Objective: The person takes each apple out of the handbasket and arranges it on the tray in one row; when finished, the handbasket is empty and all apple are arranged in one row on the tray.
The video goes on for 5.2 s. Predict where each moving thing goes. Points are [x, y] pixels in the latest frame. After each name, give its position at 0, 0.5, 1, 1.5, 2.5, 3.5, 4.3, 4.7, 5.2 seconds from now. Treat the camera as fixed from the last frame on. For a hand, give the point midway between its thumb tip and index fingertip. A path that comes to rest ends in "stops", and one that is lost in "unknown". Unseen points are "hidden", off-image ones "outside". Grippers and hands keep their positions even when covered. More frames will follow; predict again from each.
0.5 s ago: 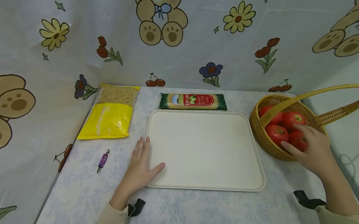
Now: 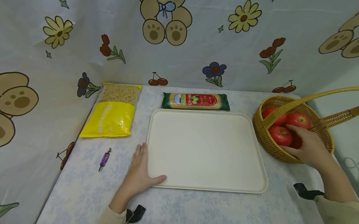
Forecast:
red apple: [280, 136] [281, 136] [282, 133] [299, 139] [181, 125] [158, 125] stops
right hand: [286, 137] [281, 133] [283, 133] [298, 136] [180, 124] [157, 124] [206, 135] [267, 143] [311, 137]

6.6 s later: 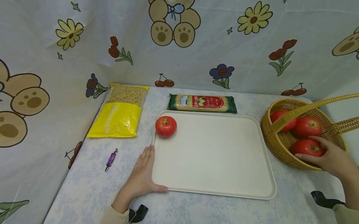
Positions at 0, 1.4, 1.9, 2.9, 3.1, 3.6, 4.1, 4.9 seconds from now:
red apple: [309, 150] [256, 147] [201, 130] [188, 128] stops
right hand: [310, 147] [250, 147] [197, 130] [187, 126] [197, 131] [252, 151] [306, 136] [290, 119]

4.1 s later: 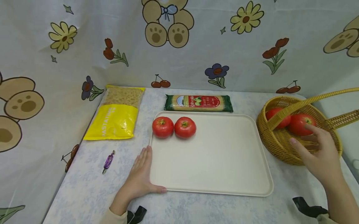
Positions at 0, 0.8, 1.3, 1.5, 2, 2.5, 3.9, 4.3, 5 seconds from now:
red apple: [278, 118] [278, 118] [281, 120] [283, 121] [286, 124] [310, 138] [210, 130] [207, 130] [206, 129]
right hand: [300, 132] [285, 116] unknown

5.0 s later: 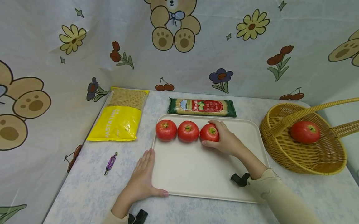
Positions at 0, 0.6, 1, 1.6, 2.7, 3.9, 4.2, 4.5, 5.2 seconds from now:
red apple: [305, 132] [305, 132] [305, 132] [305, 132] [304, 131] [299, 132] [302, 133] [311, 138] [304, 155]
right hand: [208, 132] [210, 132] [217, 133] [257, 149] [308, 130] [303, 129] [306, 130] [314, 134] [298, 149]

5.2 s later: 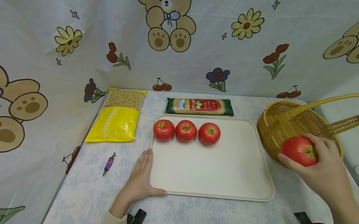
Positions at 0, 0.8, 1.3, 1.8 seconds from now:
red apple: [300, 152] [243, 140] [234, 132] [231, 133]
right hand: [294, 146] [239, 138] [231, 131] [229, 132]

